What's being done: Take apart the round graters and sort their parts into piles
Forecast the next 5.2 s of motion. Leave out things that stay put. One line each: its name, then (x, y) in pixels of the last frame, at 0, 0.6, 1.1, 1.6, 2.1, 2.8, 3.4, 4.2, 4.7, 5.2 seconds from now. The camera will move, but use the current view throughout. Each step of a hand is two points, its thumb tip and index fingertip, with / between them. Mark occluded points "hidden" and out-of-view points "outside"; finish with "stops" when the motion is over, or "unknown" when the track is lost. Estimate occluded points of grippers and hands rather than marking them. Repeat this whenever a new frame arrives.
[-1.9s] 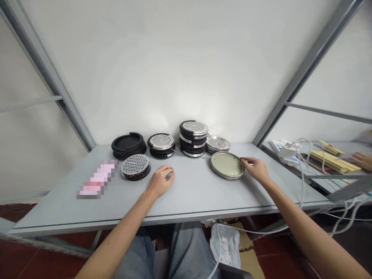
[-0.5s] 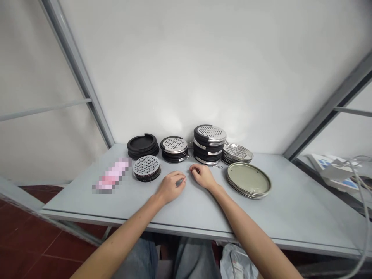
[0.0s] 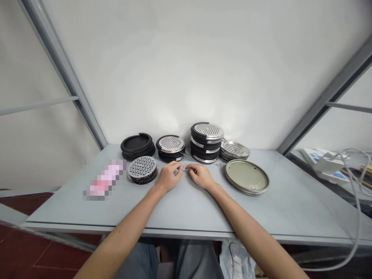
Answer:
black round grater holder: (169, 146) (169, 146) (169, 146) (169, 146) (169, 146) (172, 145) (173, 145) (180, 174) (185, 179) (185, 182)
perforated steel grater lid: (171, 143) (171, 143) (171, 143) (171, 143) (171, 143) (174, 143) (177, 143) (186, 173) (189, 178) (190, 181)
left hand: (181, 168)/(185, 169) (177, 169)/(183, 167) (182, 175)/(188, 173) (172, 155)/(176, 138) (170, 158)/(174, 143) (172, 151)/(176, 143) (170, 150)/(175, 145) (188, 188)/(195, 180) (186, 198)/(183, 166) (185, 201)/(186, 169)
right hand: (191, 171)/(185, 170) (194, 170)/(187, 168) (193, 171)/(187, 170) (192, 171)/(186, 170) (193, 171)/(186, 170) (193, 170)/(187, 170) (196, 157)/(190, 161) (193, 162)/(189, 165) (194, 167)/(189, 163) (193, 168)/(191, 165)

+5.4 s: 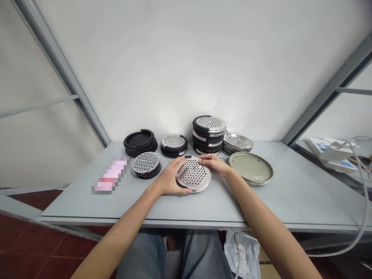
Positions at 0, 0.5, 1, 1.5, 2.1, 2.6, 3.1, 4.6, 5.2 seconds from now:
black round grater holder: (188, 175) (185, 177) (183, 187) (183, 188) (173, 201) (165, 169) (120, 134) (138, 138) (137, 138)
perforated steel grater lid: (194, 174) (201, 177) (204, 170) (199, 169) stops
left hand: (189, 193)/(188, 159) (186, 196)/(189, 162) (181, 207)/(180, 171) (179, 218)/(186, 172) (172, 224)/(175, 181) (165, 193)/(166, 151) (126, 141)/(116, 125) (136, 149)/(135, 136) (133, 149)/(136, 136)
right hand: (198, 162)/(195, 158) (202, 163)/(199, 159) (206, 156)/(204, 152) (206, 157)/(204, 156) (205, 159)/(203, 159) stops

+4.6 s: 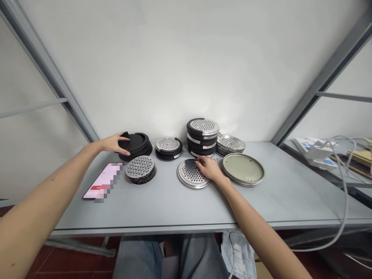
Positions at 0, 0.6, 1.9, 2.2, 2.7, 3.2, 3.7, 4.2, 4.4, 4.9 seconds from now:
left hand: (129, 154)/(129, 140) (127, 154)/(130, 140) (132, 138)/(125, 136) (140, 139)/(129, 138) (149, 141)/(132, 135) (149, 140)/(134, 133) (121, 152)/(120, 141) (123, 150)/(123, 146) (124, 150)/(124, 146) (126, 150)/(127, 145)
right hand: (197, 162)/(197, 161) (197, 162)/(197, 162) (195, 162)/(195, 162) (196, 163)/(195, 162) (195, 162)/(195, 162) (195, 163)/(195, 162) (182, 156)/(178, 153) (139, 151)/(139, 144) stops

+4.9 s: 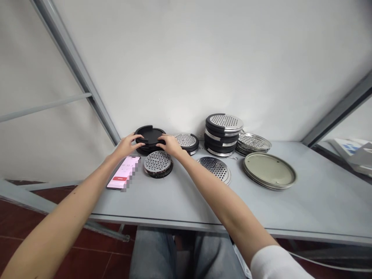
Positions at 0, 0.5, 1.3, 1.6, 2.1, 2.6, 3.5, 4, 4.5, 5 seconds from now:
perforated steel grater lid: (215, 170) (215, 170) (209, 171) (205, 174) (204, 167) (205, 157) (268, 147) (273, 133) (258, 138) (257, 139)
left hand: (144, 143)/(144, 139) (146, 136)/(140, 125) (205, 190)/(200, 159) (203, 194)/(199, 159) (204, 179)/(199, 157) (192, 158)/(193, 156) (192, 165)/(196, 169) (194, 168)/(196, 169) stops
right hand: (157, 145)/(157, 140) (170, 142)/(167, 136) (208, 159)/(206, 155) (204, 165)/(201, 159) (220, 154)/(209, 151) (216, 157)/(211, 152) (267, 145)/(264, 143) (287, 142)/(287, 141) (269, 141)/(268, 146) (271, 140)/(276, 137)

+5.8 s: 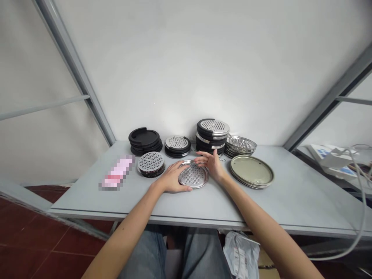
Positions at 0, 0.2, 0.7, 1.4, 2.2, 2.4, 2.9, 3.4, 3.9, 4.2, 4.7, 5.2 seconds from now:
steel grater tray with perforated insert: (192, 174) (192, 174) (192, 178) (193, 178) (193, 177) (192, 178) (195, 181) (194, 186) (194, 188) (192, 189) (192, 189) (191, 186)
left hand: (190, 191)/(190, 166) (189, 186)/(190, 165) (178, 169)/(185, 162) (182, 167)/(187, 163) (132, 156)/(131, 157) (142, 155)/(145, 152) (185, 166)/(187, 166) (187, 170)/(190, 170) (187, 172)/(188, 172) stops
right hand: (217, 148)/(196, 154) (201, 158)/(197, 159) (201, 162)/(199, 165) (203, 163)/(200, 164) (201, 161)/(197, 162) (198, 164)/(193, 157) (197, 166)/(193, 163) (199, 169)/(192, 160) (205, 173)/(198, 170) (202, 173)/(194, 171) (197, 170)/(190, 171) (198, 169)/(192, 169)

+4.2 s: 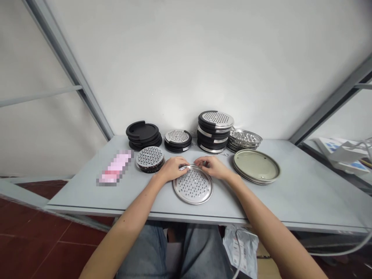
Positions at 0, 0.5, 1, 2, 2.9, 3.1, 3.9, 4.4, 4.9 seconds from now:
left hand: (189, 169)/(191, 167) (187, 169)/(191, 167) (186, 167)/(189, 166) (185, 167)/(189, 167) (187, 167)/(190, 163) (187, 167)/(191, 164) (186, 168)/(188, 168) (186, 169)/(186, 170) (185, 169)/(185, 172)

